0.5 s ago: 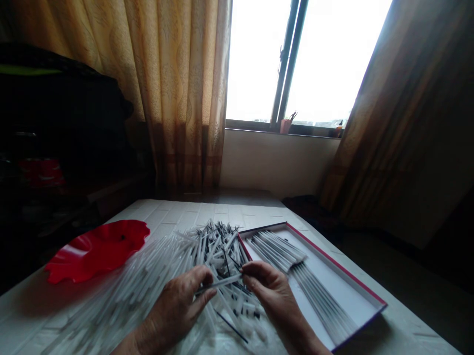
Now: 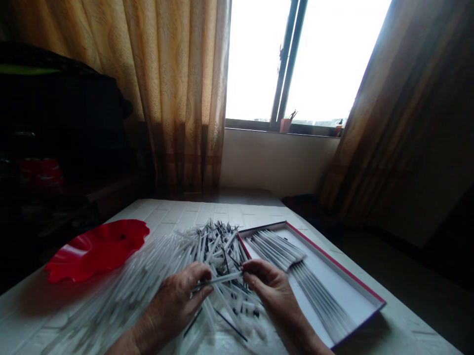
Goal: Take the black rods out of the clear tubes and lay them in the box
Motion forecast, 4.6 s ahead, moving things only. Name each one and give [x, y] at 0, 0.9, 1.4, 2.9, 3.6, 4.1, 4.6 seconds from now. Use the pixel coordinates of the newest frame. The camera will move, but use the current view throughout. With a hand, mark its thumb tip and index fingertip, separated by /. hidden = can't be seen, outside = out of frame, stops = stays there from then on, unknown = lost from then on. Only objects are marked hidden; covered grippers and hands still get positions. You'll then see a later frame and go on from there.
clear plastic tube: [223, 278] [221, 275] [216, 272] [187, 265] [199, 261] [189, 250] hidden
thin black rod: hidden [242, 271] [244, 265] [253, 262] hidden hidden [236, 263]
left hand: [206, 285]/[209, 286] [205, 280]/[208, 279] [203, 279]/[204, 282] [201, 261]/[198, 264] [210, 267]/[216, 272] [187, 238]/[190, 252] unknown
right hand: [241, 273]/[241, 270] [242, 270]/[242, 268] [249, 268]/[245, 270] [257, 268]/[253, 269] [216, 290]/[222, 317] [213, 306]/[218, 322] [239, 282]/[238, 287]

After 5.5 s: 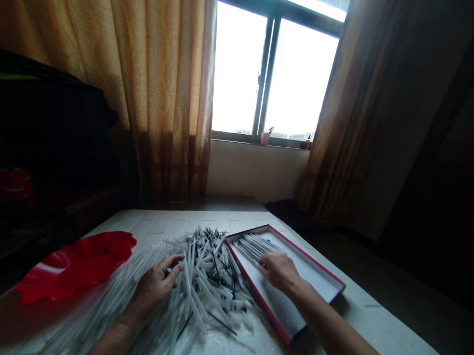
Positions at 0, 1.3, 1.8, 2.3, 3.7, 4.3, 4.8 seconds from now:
left hand: [184, 265]/[185, 260] [204, 288]/[204, 295] [205, 293]/[199, 305] [203, 295]/[202, 296] [202, 285]/[200, 302] [198, 284]/[195, 304] [202, 289]/[192, 309]
right hand: [261, 265]/[261, 270] [220, 268]/[215, 270] [221, 275]/[222, 282] [223, 278]/[221, 272] [227, 275]/[226, 268] [235, 272]/[231, 270] [231, 277]/[224, 278]

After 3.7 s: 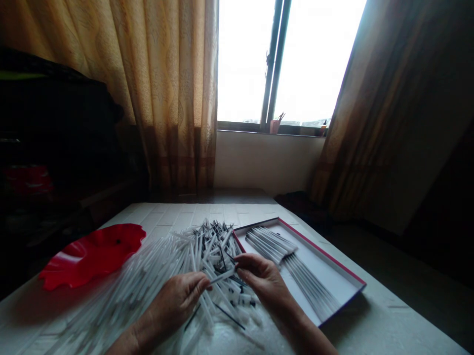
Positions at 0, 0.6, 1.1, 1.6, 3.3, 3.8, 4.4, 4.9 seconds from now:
clear plastic tube: [220, 277] [215, 277] [220, 278] [208, 266] [153, 241] [198, 262] hidden hidden
thin black rod: [236, 266] [239, 265] [238, 270] [261, 240] hidden hidden [273, 251] hidden
left hand: [208, 278]/[207, 295] [204, 277]/[202, 296] [208, 282]/[200, 300] [201, 274]/[199, 285] [160, 242]/[167, 239] [201, 259]/[201, 255] [201, 262]/[202, 258] [199, 263]/[201, 261]
right hand: [234, 269]/[233, 262] [242, 266]/[239, 263] [238, 271]/[232, 272] [277, 240]/[270, 240] [175, 327]/[182, 328] [254, 262]/[254, 267] [282, 255]/[278, 257] [279, 261]/[280, 264]

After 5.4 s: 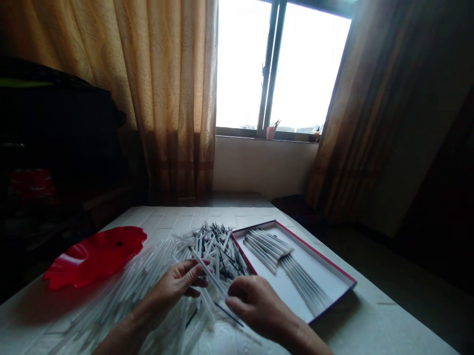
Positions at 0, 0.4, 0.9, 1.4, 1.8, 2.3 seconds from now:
clear tube with black rod: [210, 276] [213, 267] [220, 279] [217, 279] [218, 277] [219, 274]
left hand: [203, 263]/[208, 268] [211, 273]/[208, 287] [218, 287]/[202, 298] [217, 286]/[207, 297] [211, 280]/[205, 299] [210, 282]/[210, 290]
right hand: [232, 301]/[229, 308] [224, 267]/[220, 271] [226, 267]/[227, 276] [226, 268]/[224, 269] [228, 267]/[225, 267] [230, 265]/[226, 266]

